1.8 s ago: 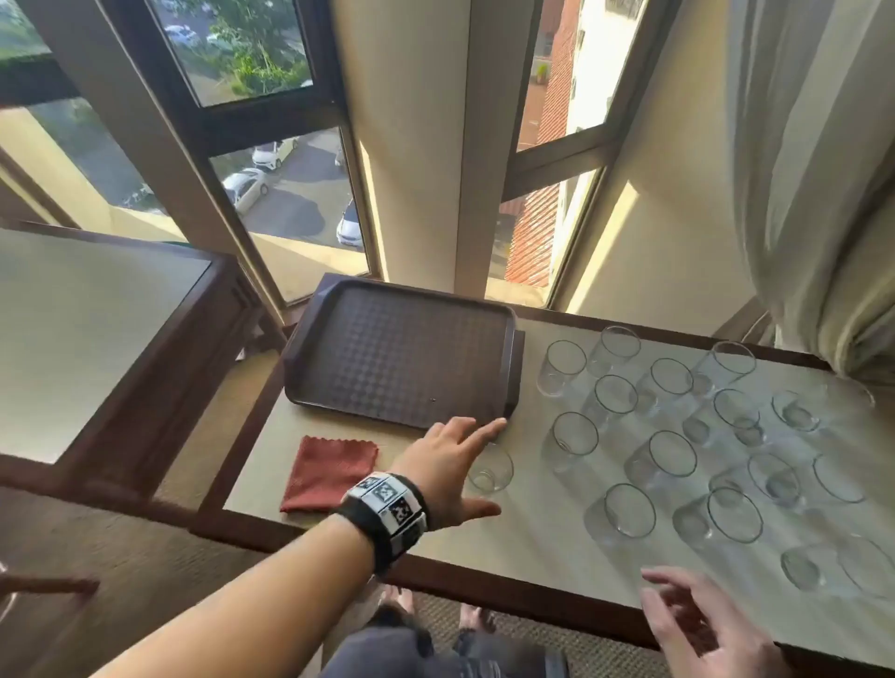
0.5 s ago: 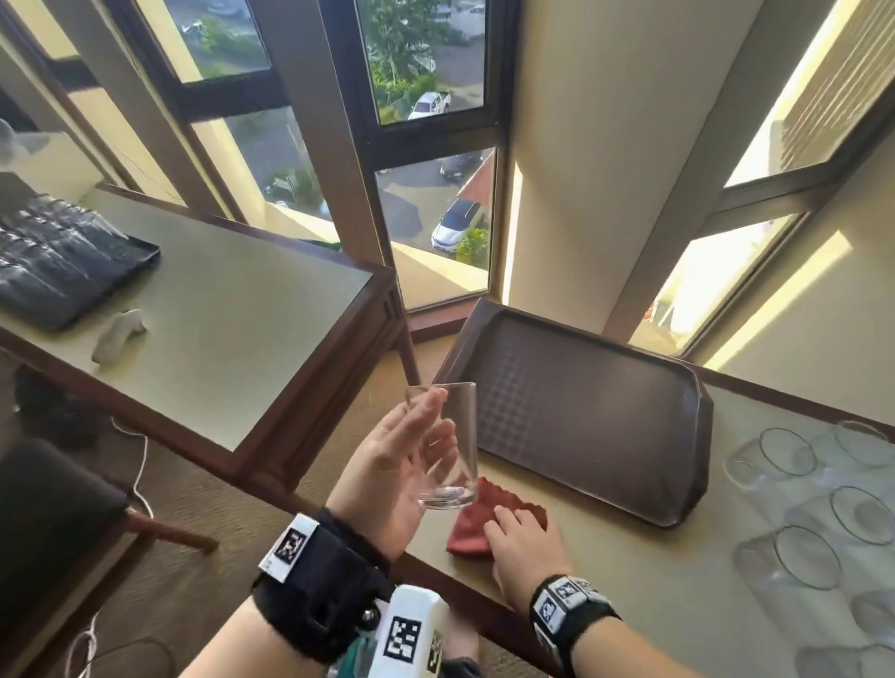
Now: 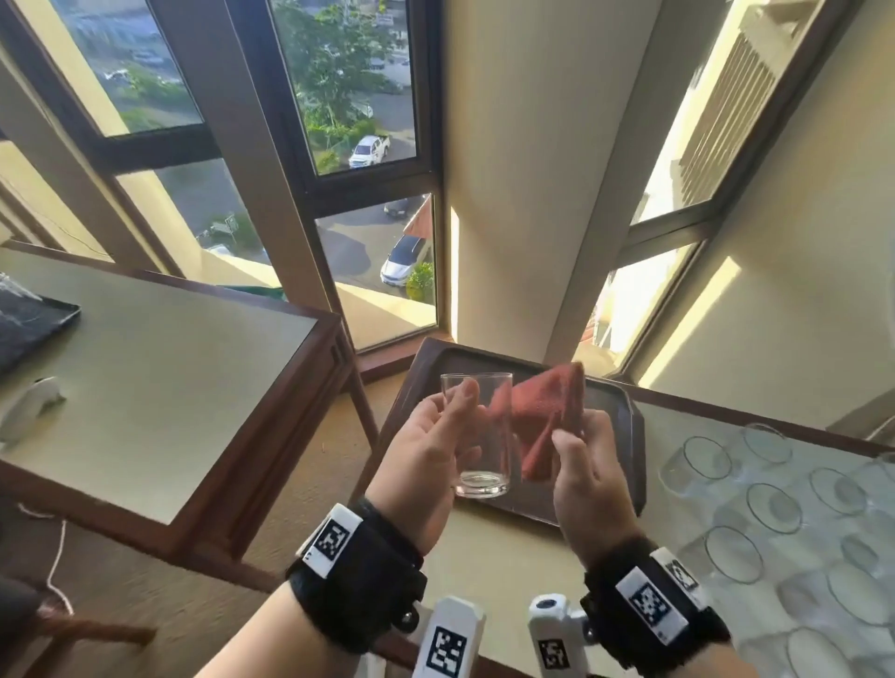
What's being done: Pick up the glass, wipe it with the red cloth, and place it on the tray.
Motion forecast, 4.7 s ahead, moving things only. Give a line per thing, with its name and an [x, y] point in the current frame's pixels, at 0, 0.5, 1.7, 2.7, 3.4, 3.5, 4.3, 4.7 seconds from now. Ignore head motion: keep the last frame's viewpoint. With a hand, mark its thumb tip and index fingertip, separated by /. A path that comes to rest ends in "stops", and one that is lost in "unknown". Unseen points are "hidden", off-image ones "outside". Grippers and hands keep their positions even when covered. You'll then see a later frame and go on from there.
clear drinking glass: [478, 433] [621, 353] [733, 260] [738, 245] [828, 261] [858, 275] [818, 195] [796, 181]
red cloth: [541, 415] [692, 298] [811, 290] [888, 276] outside outside [893, 255] outside
left hand: [476, 386]/[484, 396] [621, 292]/[624, 307] [794, 143]/[735, 204] [774, 141]/[721, 200] outside/[759, 210] outside/[816, 229] [826, 86]/[784, 121] [870, 38]/[747, 106]
right hand: [558, 424]/[549, 424] [662, 350]/[697, 272] [794, 353]/[766, 258] [855, 331]/[851, 221] outside/[864, 201] outside/[869, 203] [811, 309]/[819, 225] [880, 296]/[854, 170]

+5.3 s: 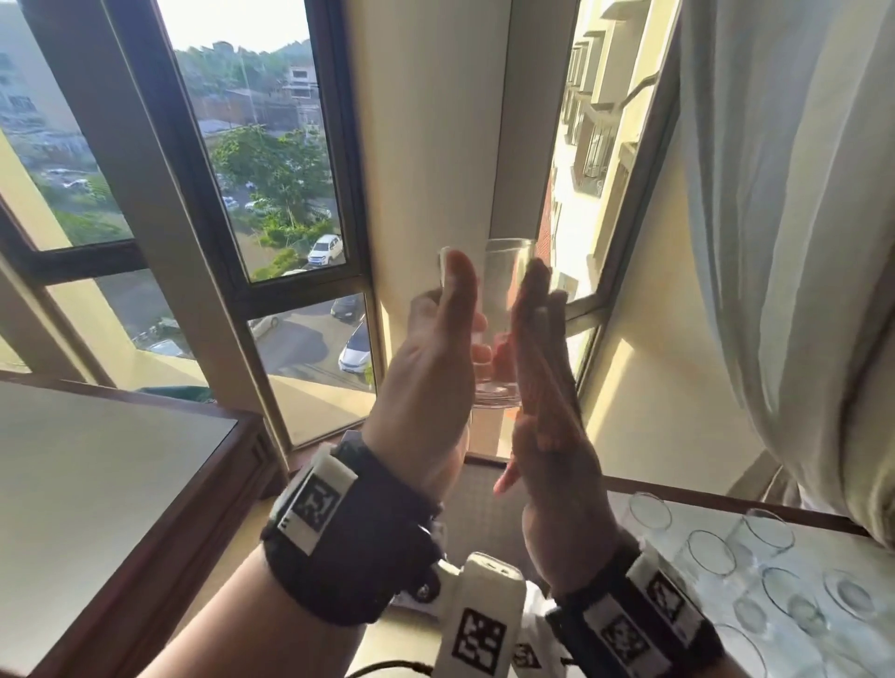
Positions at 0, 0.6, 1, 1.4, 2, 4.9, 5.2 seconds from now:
clear drinking glass: [489, 323] [506, 327] [484, 311] [529, 352] [504, 317] [510, 331] [492, 301]
red cloth: [534, 366] [552, 360] [523, 385] [593, 305] [524, 345] [571, 320] [525, 343]
left hand: [455, 259]/[500, 282] [465, 259]/[506, 280] [462, 230]/[477, 270] [517, 279]/[542, 331] [476, 242]/[523, 280] [509, 274]/[500, 304] [484, 213]/[502, 273]
right hand: [521, 403]/[520, 320] [549, 372]/[499, 376] [528, 411]/[505, 335] [576, 356]/[517, 351] [522, 380]/[510, 291] [553, 333]/[518, 319] [514, 376]/[502, 293]

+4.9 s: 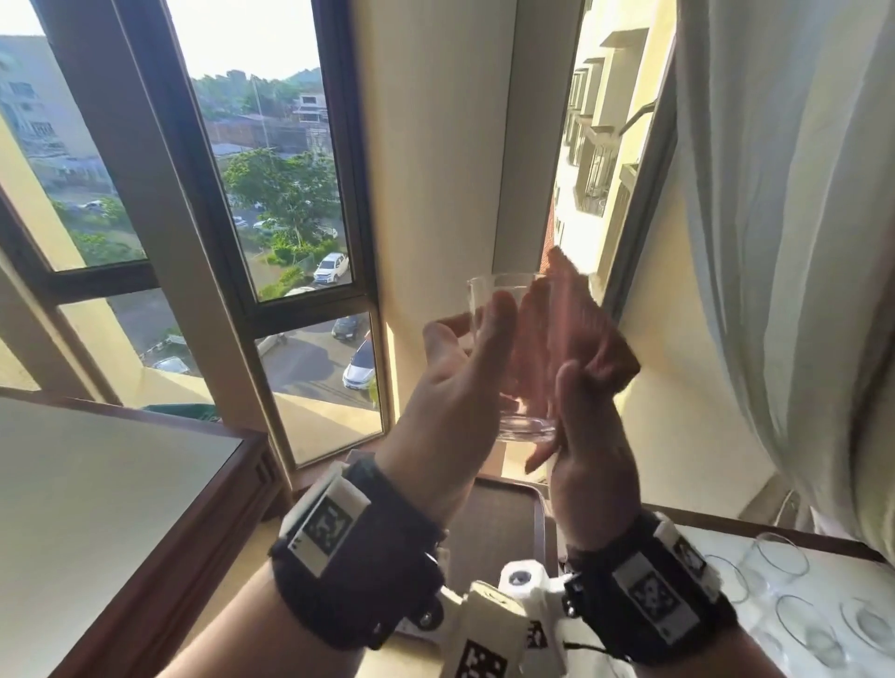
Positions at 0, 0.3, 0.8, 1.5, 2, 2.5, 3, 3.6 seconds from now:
clear drinking glass: [515, 356] [496, 328] [483, 307] [510, 343] [518, 335] [506, 331] [513, 322] [521, 333]
red cloth: [573, 347] [529, 369] [518, 388] [557, 342] [563, 343] [562, 354] [562, 353] [579, 335]
left hand: [513, 303]/[505, 329] [489, 247]/[506, 300] [490, 230]/[484, 287] [478, 270]/[507, 307] [482, 264]/[510, 297] [569, 289]/[498, 309] [505, 271]/[520, 291] [511, 265]/[526, 297]
right hand: [556, 360]/[522, 345] [519, 402]/[507, 321] [527, 410]/[498, 335] [566, 382]/[511, 380] [548, 374]/[507, 398] [533, 368]/[514, 326] [512, 388]/[518, 328] [559, 347]/[538, 296]

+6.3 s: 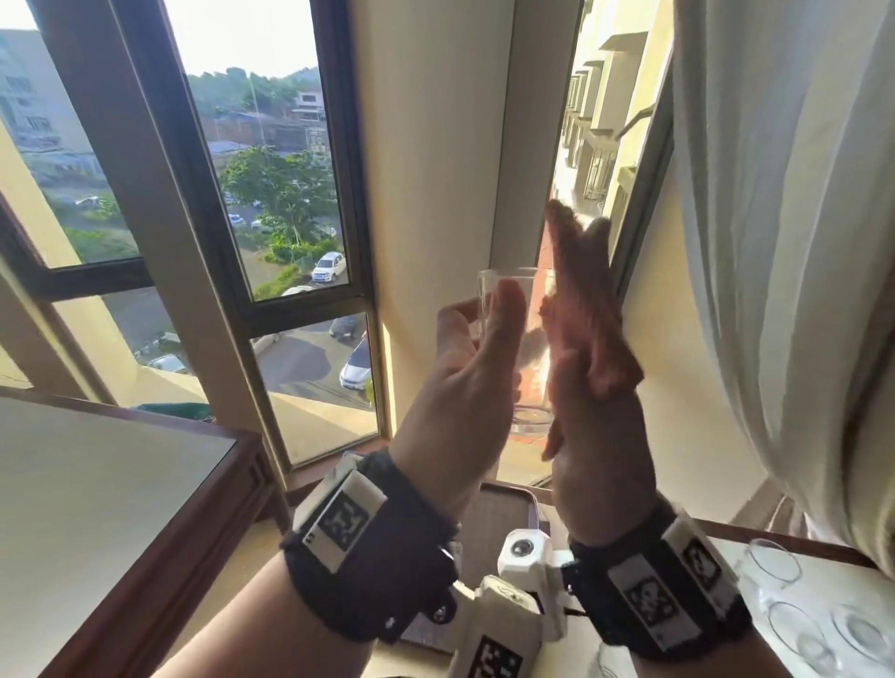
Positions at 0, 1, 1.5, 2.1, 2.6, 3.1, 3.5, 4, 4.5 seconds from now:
clear drinking glass: [520, 351] [524, 357] [526, 361] [511, 341] [514, 304] [500, 346] [502, 366] [476, 360] [469, 376]
red cloth: [587, 319] [595, 318] [600, 318] [565, 328] [534, 406] [593, 318] [580, 360] [551, 371] [544, 363]

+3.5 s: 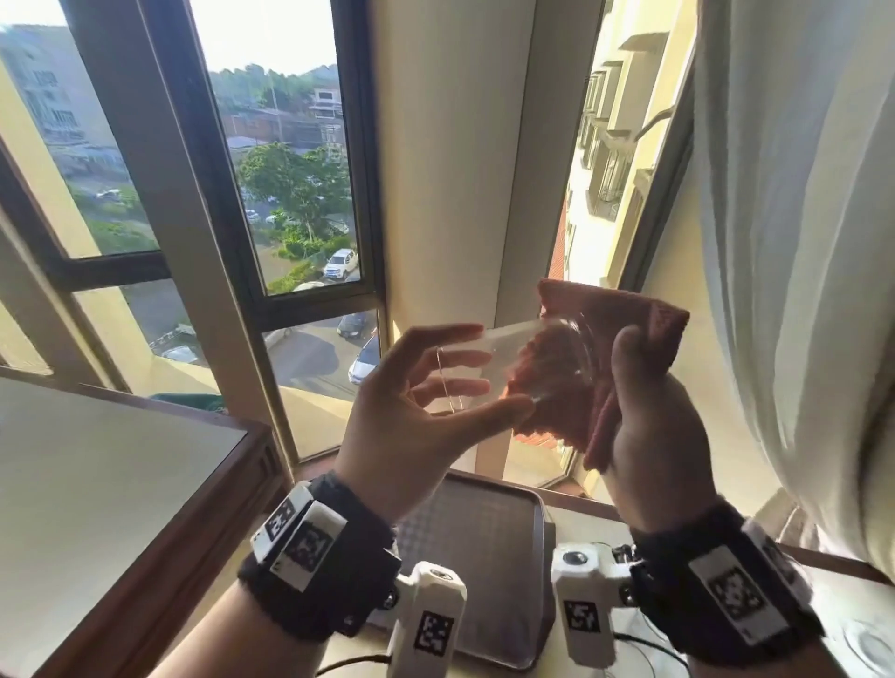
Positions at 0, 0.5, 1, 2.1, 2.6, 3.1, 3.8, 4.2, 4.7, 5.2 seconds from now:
clear drinking glass: [515, 365] [489, 358] [482, 374] [500, 356] [465, 335] [534, 335] [519, 335] [519, 337] [515, 344] [559, 369]
red cloth: [593, 361] [564, 371] [557, 363] [577, 369] [534, 362] [539, 340] [522, 342] [521, 345] [522, 360] [566, 387]
left hand: [523, 417]/[476, 330] [489, 413]/[452, 326] [485, 423]/[448, 331] [514, 420]/[461, 342] [523, 336]/[507, 336] [534, 356]/[533, 335] [528, 355]/[491, 316] [524, 353]/[504, 324] [526, 377]/[519, 329] [546, 344]/[554, 344]
right hand: [627, 332]/[561, 333] [598, 341]/[537, 322] [581, 327]/[523, 327] [619, 333]/[546, 324] [553, 401]/[547, 342] [488, 405]/[487, 419] [466, 429]/[461, 395] [464, 430]/[453, 383] [593, 348]/[506, 323] [503, 425]/[505, 402]

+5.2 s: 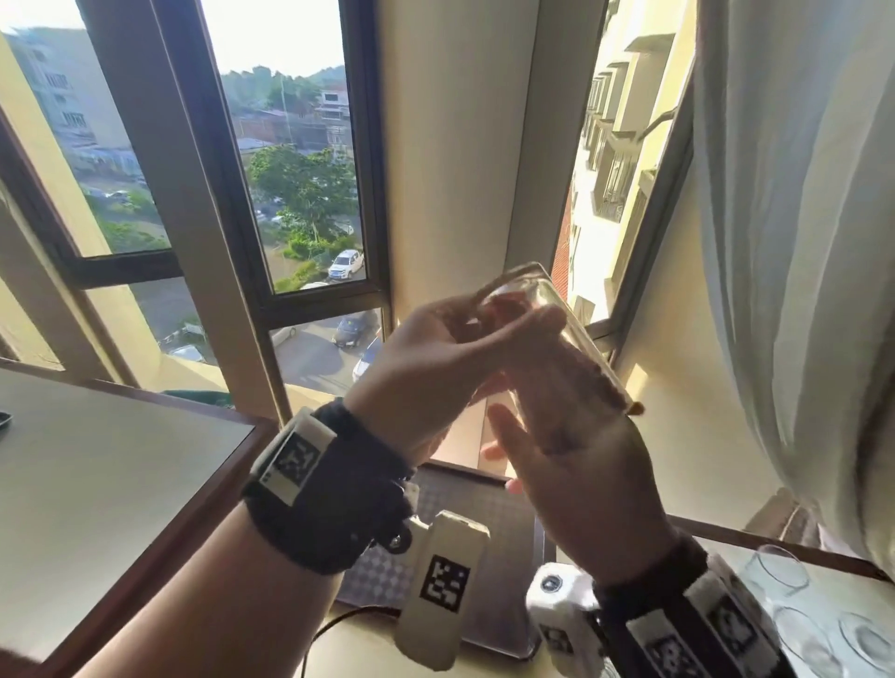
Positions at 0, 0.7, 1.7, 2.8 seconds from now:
clear drinking glass: [554, 355] [571, 381] [391, 460] [390, 458]
red cloth: [562, 375] [574, 389] [483, 520] [592, 598]
left hand: [542, 331]/[550, 333] [560, 358]/[557, 351] [411, 459]/[386, 433] [410, 458]/[380, 434]
right hand: [502, 411]/[504, 389] [524, 465]/[528, 416] [475, 522]/[463, 506] [589, 616]/[572, 587]

